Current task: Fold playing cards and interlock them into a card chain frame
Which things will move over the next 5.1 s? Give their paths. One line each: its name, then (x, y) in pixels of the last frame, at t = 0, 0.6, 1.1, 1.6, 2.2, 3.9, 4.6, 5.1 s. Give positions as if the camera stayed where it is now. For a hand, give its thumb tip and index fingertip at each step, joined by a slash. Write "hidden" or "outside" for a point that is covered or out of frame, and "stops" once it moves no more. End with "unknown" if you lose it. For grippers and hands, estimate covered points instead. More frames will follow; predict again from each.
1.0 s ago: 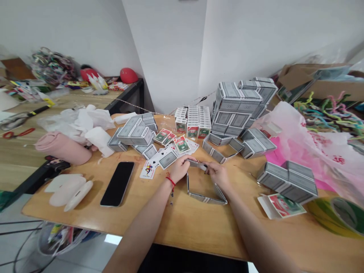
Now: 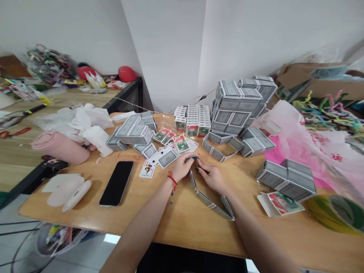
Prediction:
chain of folded playing cards: (212, 205) (208, 210) (207, 213) (207, 204) (210, 196) (207, 176) (208, 173) (207, 171)
folded grey-backed playing card: (192, 158) (191, 158) (194, 159) (196, 158) (195, 157) (197, 164) stops
left hand: (193, 160)/(199, 156) (196, 163)/(199, 154) (198, 163)/(201, 156) (194, 157)/(195, 152) (193, 154)/(193, 147) (199, 160)/(201, 160) (199, 161)/(198, 161) (196, 157)/(198, 156)
right hand: (199, 170)/(194, 161) (203, 165)/(197, 157) (200, 162)/(198, 159) (203, 158)/(200, 157) (200, 157)/(197, 160) unknown

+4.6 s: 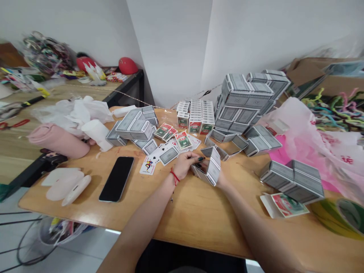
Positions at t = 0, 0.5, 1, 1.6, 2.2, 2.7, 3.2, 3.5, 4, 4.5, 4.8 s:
chain of folded playing cards: (210, 171) (209, 170) (213, 177) (213, 183) (209, 180) (211, 181) (215, 190) (216, 186) (214, 183) stops
left hand: (202, 159)/(201, 158) (199, 155)/(200, 154) (202, 158)/(204, 156) (202, 159)/(203, 158) (198, 156)/(198, 154) (198, 156)/(197, 154) (202, 159)/(205, 158) (201, 158)/(205, 155) (198, 155)/(199, 152) (195, 152)/(196, 149) (193, 152)/(197, 149)

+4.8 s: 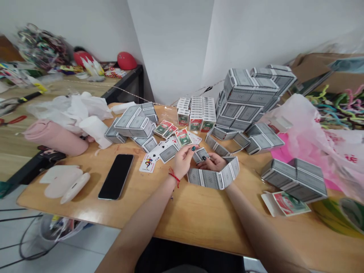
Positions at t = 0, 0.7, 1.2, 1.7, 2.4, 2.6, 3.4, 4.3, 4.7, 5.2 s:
chain of folded playing cards: (215, 180) (214, 177) (217, 183) (194, 199) (193, 200) (193, 201) (195, 206) (193, 210) stops
folded grey-backed playing card: (200, 155) (204, 152) (206, 154) (208, 151) (209, 151) (209, 151) (207, 153) (209, 155) (209, 156) (205, 156)
left hand: (193, 150)/(198, 147) (202, 164)/(193, 169) (198, 160)/(194, 154) (192, 164)/(192, 147) (191, 159)/(195, 158) (192, 160)/(195, 158) (196, 163)/(199, 163) (199, 166)/(203, 165) (199, 166)/(204, 165) (198, 165)/(201, 165)
right hand: (204, 157)/(203, 157) (208, 155)/(208, 153) (208, 156)/(209, 153) (210, 155)/(213, 152) (212, 155)/(211, 152) (211, 155)/(210, 152) (212, 156)/(208, 152) (214, 155)/(209, 153) (215, 156)/(209, 155) (208, 159)/(205, 158)

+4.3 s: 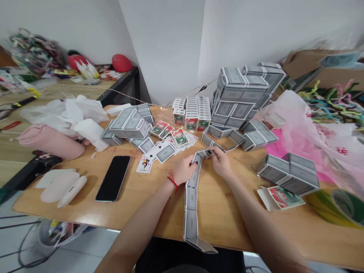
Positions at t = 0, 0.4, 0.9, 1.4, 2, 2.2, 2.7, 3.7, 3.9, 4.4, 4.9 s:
chain of folded playing cards: (191, 209) (190, 209) (190, 208) (192, 206) (201, 188) (203, 187) (196, 183) (196, 181) (201, 173) (204, 155) (202, 155)
folded grey-backed playing card: (205, 153) (205, 154) (202, 154) (200, 155) (179, 147) (179, 149) (180, 148) (182, 153) (183, 151) hidden hidden
left hand: (196, 164)/(199, 163) (196, 165)/(201, 163) (194, 163)/(198, 163) (193, 162)/(197, 158) (178, 153)/(177, 146) (178, 153)/(178, 146) (178, 153)/(179, 145) (181, 155)/(182, 150) (184, 153)/(186, 149) (199, 169)/(196, 148) (195, 167)/(197, 149)
right hand: (210, 153)/(206, 151) (211, 154)/(205, 153) (205, 157)/(201, 156) (204, 158)/(199, 156) (208, 155)/(206, 150) (218, 150)/(213, 152) (203, 189)/(205, 191) (203, 183)/(206, 186) (216, 172)/(215, 174) (213, 167)/(210, 148) (209, 168)/(205, 149)

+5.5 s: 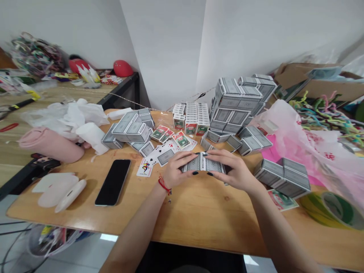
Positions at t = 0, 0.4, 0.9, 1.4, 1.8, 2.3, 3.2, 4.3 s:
chain of folded playing cards: (202, 162) (204, 165) (207, 168) (208, 167) (209, 170) (208, 168) (209, 172) (207, 174)
left hand: (196, 173)/(198, 157) (198, 176)/(199, 158) (200, 179)/(202, 161) (200, 178)/(205, 162) (201, 180)/(206, 166) (200, 179)/(204, 165) (202, 183)/(203, 163) (202, 183)/(203, 165)
right hand: (212, 174)/(205, 158) (214, 177)/(206, 157) (215, 179)/(207, 160) (214, 179)/(210, 159) (216, 181)/(211, 163) (214, 179)/(209, 161) (215, 183)/(208, 166) (214, 185)/(206, 166)

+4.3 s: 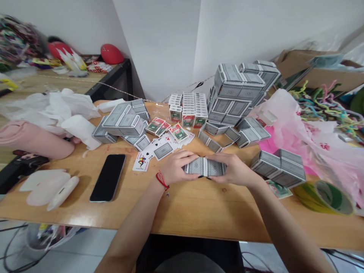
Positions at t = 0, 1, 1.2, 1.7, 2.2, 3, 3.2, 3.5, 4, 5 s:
chain of folded playing cards: (205, 167) (197, 169) (198, 173) (197, 176) (194, 177) (195, 185) (195, 185) (195, 185) (195, 185) (199, 193)
grey-backed spade playing card: (163, 151) (163, 151) (163, 151) (163, 151) (163, 151) (165, 148) (166, 147) (165, 147) (168, 144) (189, 149)
left hand: (199, 176)/(201, 158) (193, 168)/(197, 158) (180, 152)/(182, 147) (177, 148)/(183, 144) (180, 148)/(189, 147) (169, 142)/(178, 141) (169, 146)/(167, 139) (165, 153)/(162, 142) (166, 147)/(166, 139) (181, 149)/(182, 144)
right hand: (212, 178)/(204, 159) (200, 177)/(195, 164) (209, 174)/(206, 165) (221, 163)/(219, 154) (213, 145)/(202, 147) (214, 147)/(203, 150) (214, 147)/(204, 149) (212, 147)/(202, 150) (211, 148)/(202, 151) (206, 153)/(198, 144)

